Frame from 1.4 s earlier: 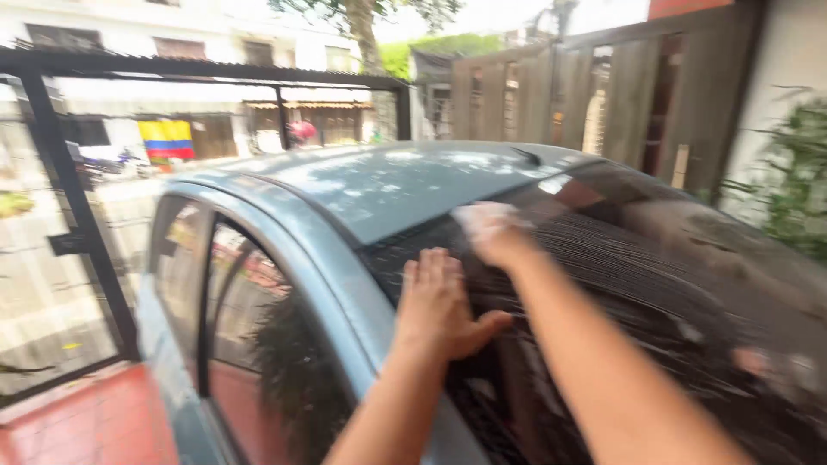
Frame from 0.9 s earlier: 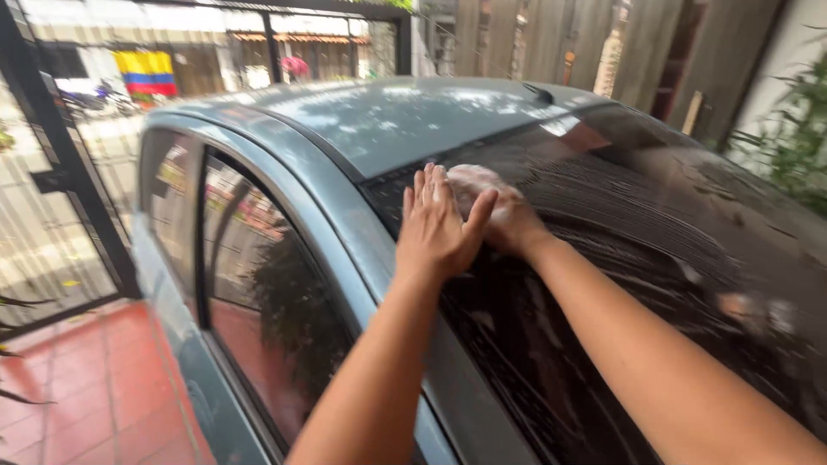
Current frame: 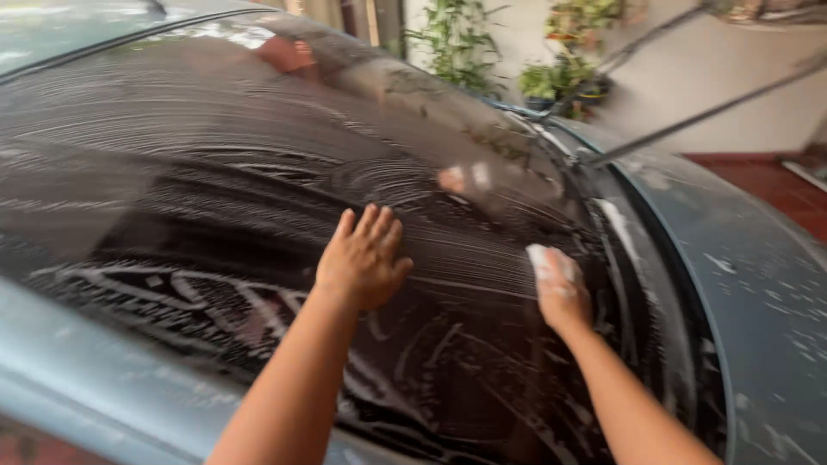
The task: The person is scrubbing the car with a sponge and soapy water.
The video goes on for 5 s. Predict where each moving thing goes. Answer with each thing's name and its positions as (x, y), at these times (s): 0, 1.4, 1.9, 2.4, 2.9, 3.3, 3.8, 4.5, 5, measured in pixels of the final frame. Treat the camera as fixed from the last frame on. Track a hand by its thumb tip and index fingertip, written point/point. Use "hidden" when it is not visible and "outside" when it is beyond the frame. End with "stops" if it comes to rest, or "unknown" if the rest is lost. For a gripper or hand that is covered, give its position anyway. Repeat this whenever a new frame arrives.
white soapy sponge: (545, 265) outside outside outside outside outside outside (752, 215) (676, 169)
left hand: (409, 256)/(392, 213) outside/(677, 414) outside/(752, 430) outside outside outside outside (781, 222)/(761, 204) (707, 169)/(689, 156)
right hand: (538, 269)/(542, 246) outside/(758, 464) outside/(819, 455) outside outside outside outside (766, 229)/(749, 211) (688, 180)/(676, 167)

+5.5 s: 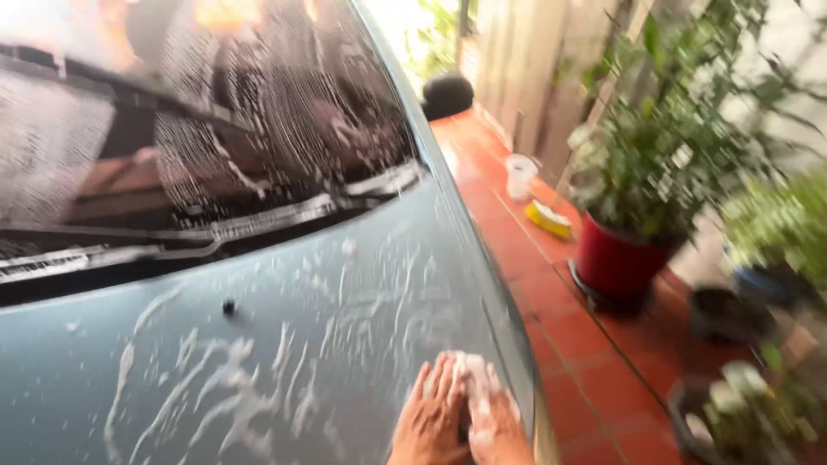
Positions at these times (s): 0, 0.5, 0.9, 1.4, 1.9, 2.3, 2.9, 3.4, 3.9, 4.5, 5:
white soapy sponge: (472, 375) (448, 255) (412, 180) (354, 85) (280, 45) (212, 73) (150, 129) (107, 69) (71, 161) (123, 225) (137, 215)
left hand: (478, 424)/(460, 361) (463, 281)/(433, 246) (418, 206)/(395, 180) (375, 115)/(332, 105) (303, 101)/(264, 108) (260, 141)/(220, 161) (213, 168)/(169, 202) (192, 182)/(145, 227) (188, 186)/(148, 232) stops
right hand: (473, 409)/(465, 364) (458, 272)/(439, 244) (421, 194)/(401, 173) (360, 100)/(345, 89) (277, 48)/(274, 53) (221, 85)/(209, 84) (154, 139)/(143, 141) (93, 88)/(91, 96) (75, 181)/(83, 181) (128, 216)/(119, 228) (147, 213)/(135, 224)

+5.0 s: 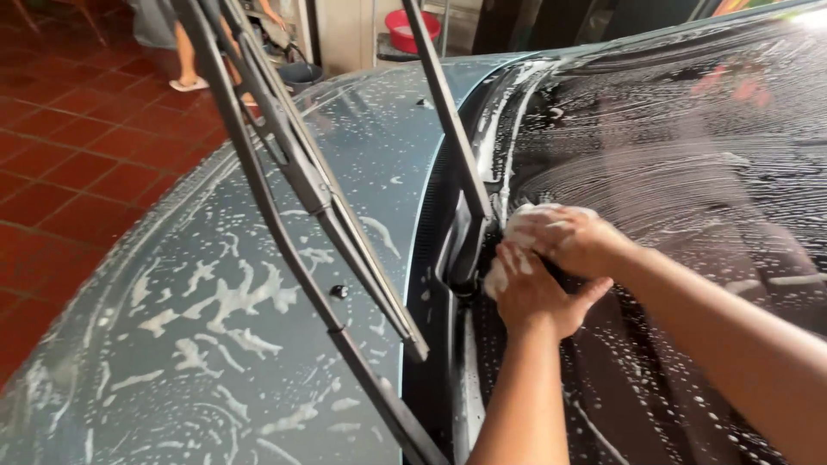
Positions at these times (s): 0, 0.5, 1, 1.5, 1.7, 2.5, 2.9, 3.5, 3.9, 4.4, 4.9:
white soapy sponge: (536, 223) (510, 181) (556, 204) (627, 239) outside outside outside outside outside outside outside
left hand: (610, 285)/(517, 241) (599, 281)/(515, 236) (611, 272)/(523, 232) (599, 332)/(517, 275) (633, 369)/(549, 299) outside/(616, 405) outside outside outside outside outside
right hand: (540, 233)/(523, 225) (524, 186)/(513, 187) outside (628, 245)/(627, 240) outside outside outside outside outside outside outside

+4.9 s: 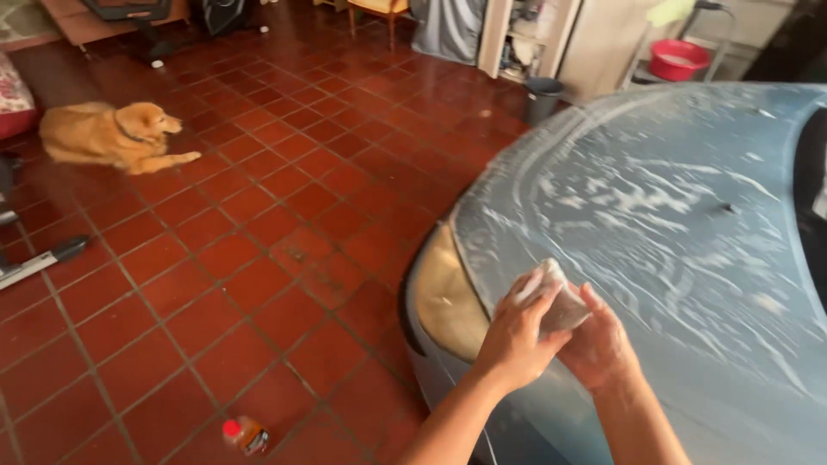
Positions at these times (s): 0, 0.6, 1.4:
white soapy sponge: (556, 298) (404, 144) (451, 63)
left hand: (568, 331)/(557, 280) (401, 162)/(400, 134) (442, 69)/(449, 59)
right hand: (587, 284)/(549, 276) (431, 142)/(413, 144) (463, 59)/(457, 62)

